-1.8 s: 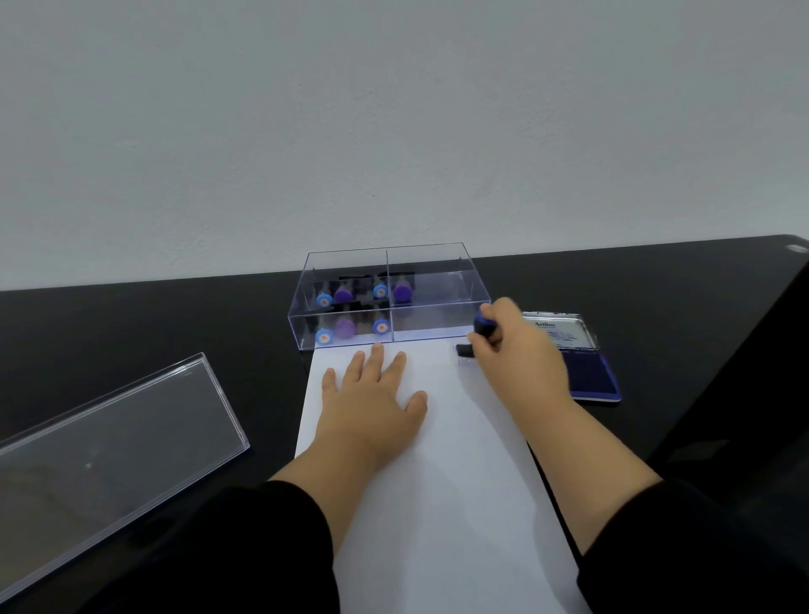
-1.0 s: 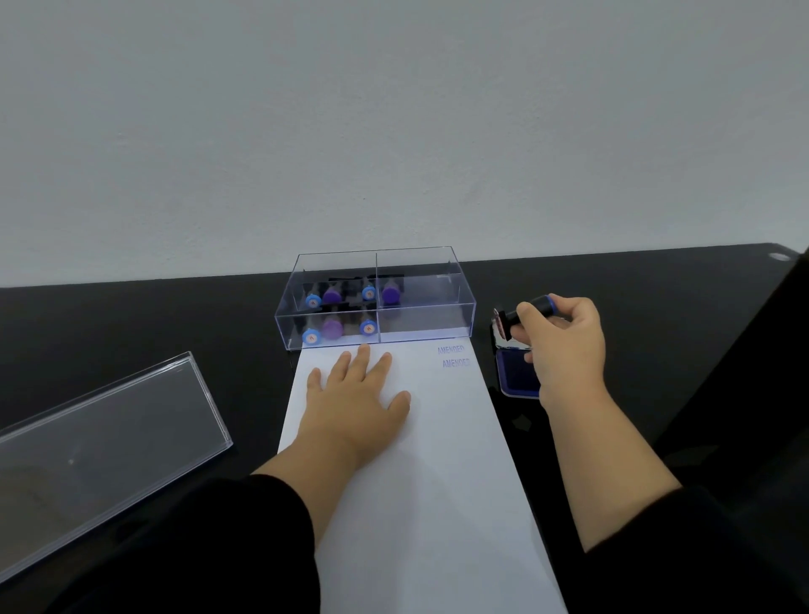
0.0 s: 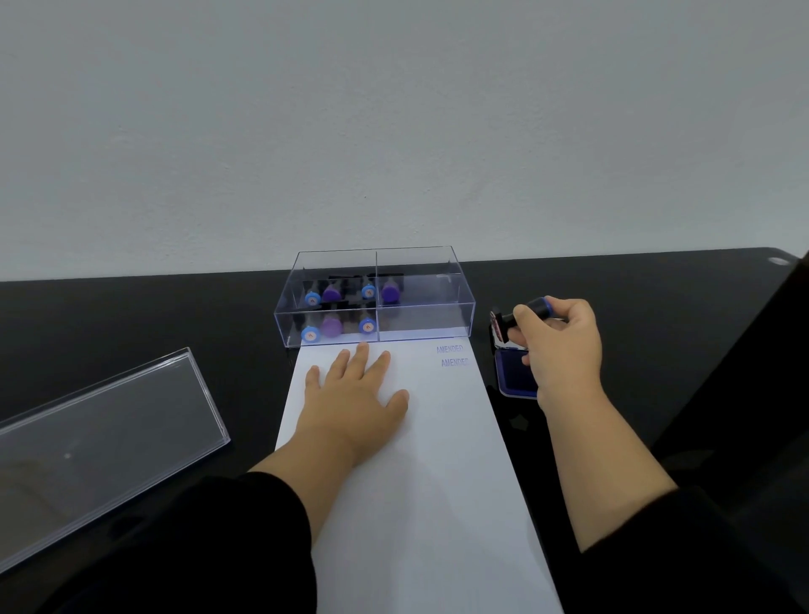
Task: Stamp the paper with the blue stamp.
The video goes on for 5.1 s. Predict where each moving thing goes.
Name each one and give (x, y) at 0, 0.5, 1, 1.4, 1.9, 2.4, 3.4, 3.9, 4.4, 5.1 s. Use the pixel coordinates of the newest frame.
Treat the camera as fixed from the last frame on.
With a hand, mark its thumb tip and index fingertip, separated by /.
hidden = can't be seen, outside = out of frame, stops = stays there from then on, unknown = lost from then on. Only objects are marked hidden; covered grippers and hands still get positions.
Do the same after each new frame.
blue-topped black rubber stamp: (522, 315) (523, 316) (534, 317) (561, 331) (542, 350) (540, 350) (490, 342) (463, 355) (462, 358) (511, 329)
right hand: (519, 304)/(543, 295) (521, 305)/(544, 294) (532, 307)/(551, 293) (556, 326)/(564, 307) (542, 344)/(547, 336) (541, 346)/(546, 337) (487, 335)/(492, 327) (458, 343)/(460, 338) (457, 346)/(460, 342) (506, 319)/(523, 308)

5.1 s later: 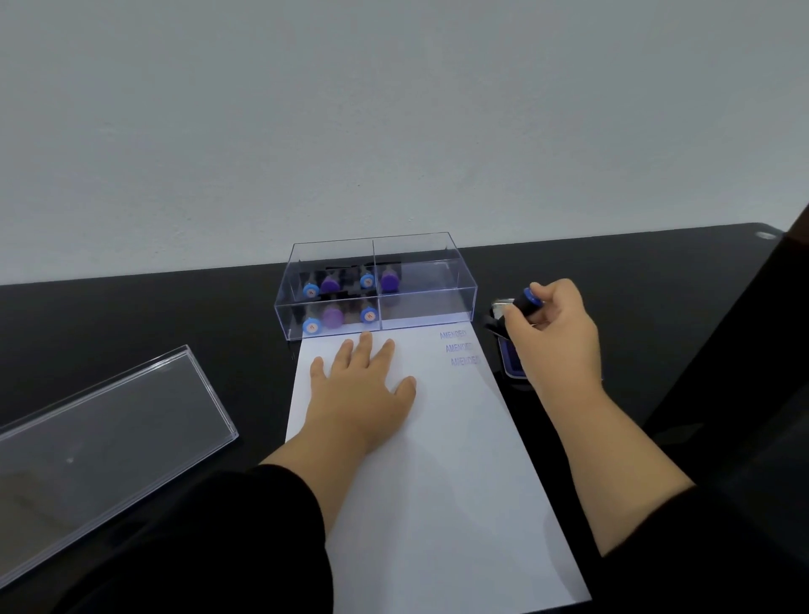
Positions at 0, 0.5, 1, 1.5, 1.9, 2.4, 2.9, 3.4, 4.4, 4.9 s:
blue-topped black rubber stamp: (516, 310) (519, 312) (524, 315) (528, 314) (528, 315) (528, 315) (565, 317) (548, 327) (541, 331) (509, 331)
right hand: (511, 301)/(527, 289) (514, 301)/(536, 287) (518, 303)/(540, 290) (524, 305)/(545, 292) (522, 306)/(543, 292) (523, 306)/(543, 292) (558, 312)/(568, 292) (545, 322)/(546, 308) (546, 328)/(545, 315) (502, 326)/(507, 309)

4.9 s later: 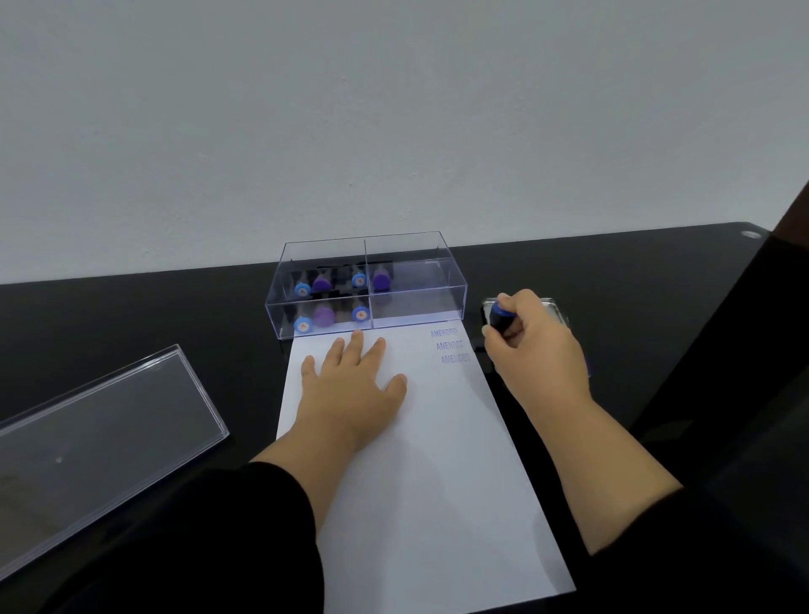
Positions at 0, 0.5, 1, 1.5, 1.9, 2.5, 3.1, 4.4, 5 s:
blue-topped black rubber stamp: (498, 329) (464, 346) (462, 354) (462, 354) (462, 354) (519, 311) stops
right hand: (491, 323)/(496, 307) (456, 339)/(459, 329) (454, 349)/(459, 341) (454, 350)/(461, 340) (451, 348)/(460, 340) (509, 306)/(527, 292) (514, 304)/(536, 284) stops

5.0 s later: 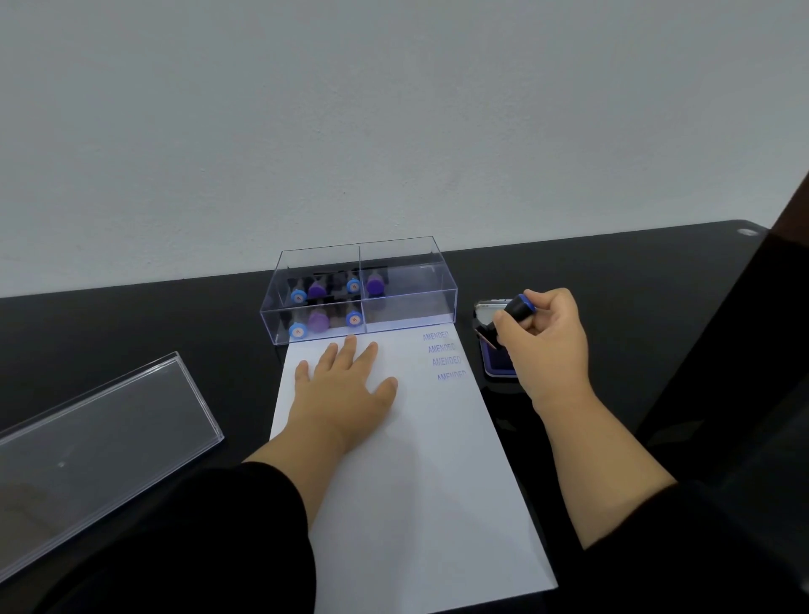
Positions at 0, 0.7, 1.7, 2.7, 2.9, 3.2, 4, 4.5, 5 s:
blue-topped black rubber stamp: (508, 317) (527, 317) (520, 335) (491, 329) (477, 350) (466, 362) (460, 370) (459, 371) (493, 337)
left hand: (386, 372)/(372, 335) (386, 371)/(371, 334) (390, 374)/(371, 347) (383, 390)/(371, 351) stops
right hand: (498, 311)/(520, 292) (524, 313)/(528, 292) (518, 330)/(521, 322) (482, 326)/(487, 311) (468, 349)/(472, 320) (459, 360)/(459, 332) (454, 365)/(450, 345) (455, 363)/(453, 348) (481, 335)/(493, 316)

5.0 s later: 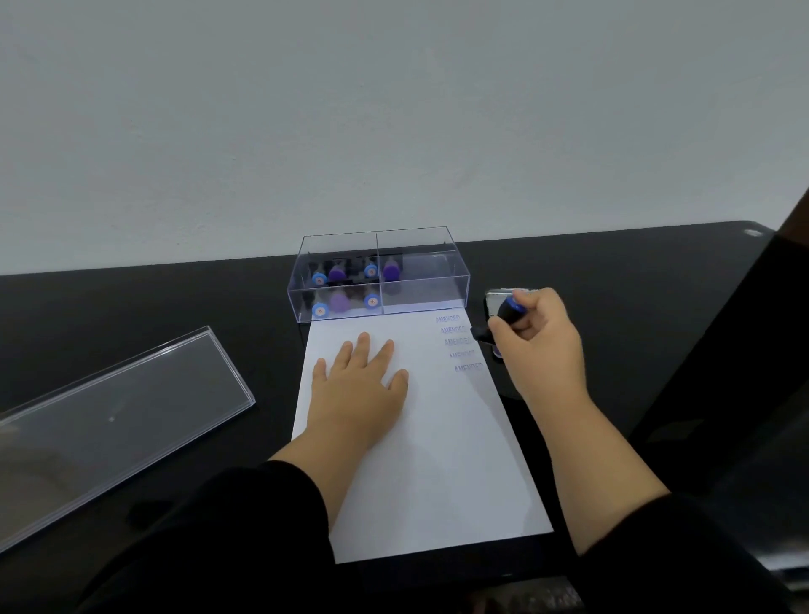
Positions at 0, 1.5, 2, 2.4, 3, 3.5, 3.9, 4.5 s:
blue-topped black rubber stamp: (504, 319) (530, 316) (523, 315) (536, 310) (530, 322) (530, 321) (530, 321) (499, 352)
right hand: (493, 317)/(505, 299) (521, 310)/(546, 293) (515, 310)/(537, 294) (534, 305)/(540, 288) (531, 319)/(532, 310) (529, 321)/(533, 307) (529, 317)/(532, 304) (492, 351)/(496, 336)

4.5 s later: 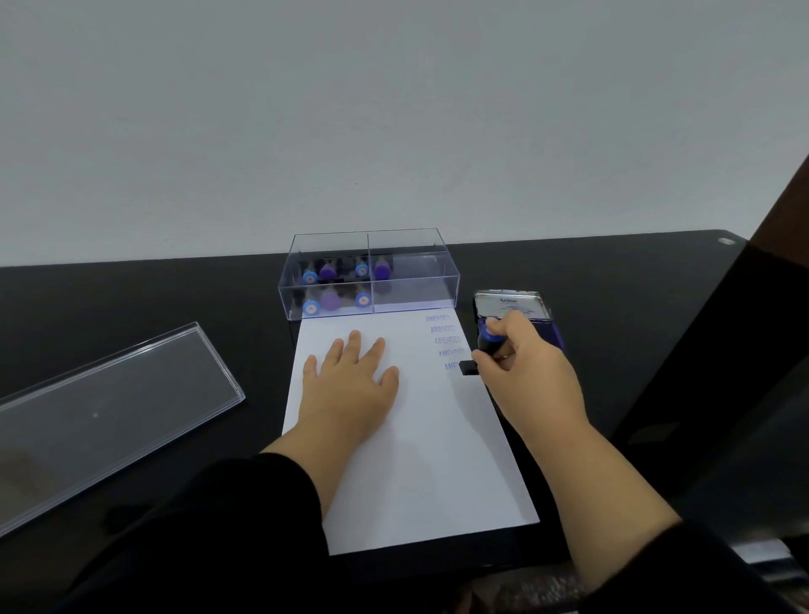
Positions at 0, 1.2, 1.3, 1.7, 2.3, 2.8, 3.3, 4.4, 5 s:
blue-topped black rubber stamp: (487, 349) (466, 360) (466, 359) (468, 362) (466, 360) (467, 359) (467, 361) (532, 326) (524, 319)
right hand: (480, 349)/(484, 334) (463, 355)/(462, 343) (463, 355)/(463, 341) (464, 358)/(463, 351) (463, 356)/(465, 352) (462, 353)/(463, 347) (464, 355)/(463, 347) (525, 315)/(554, 303) (518, 310)/(542, 294)

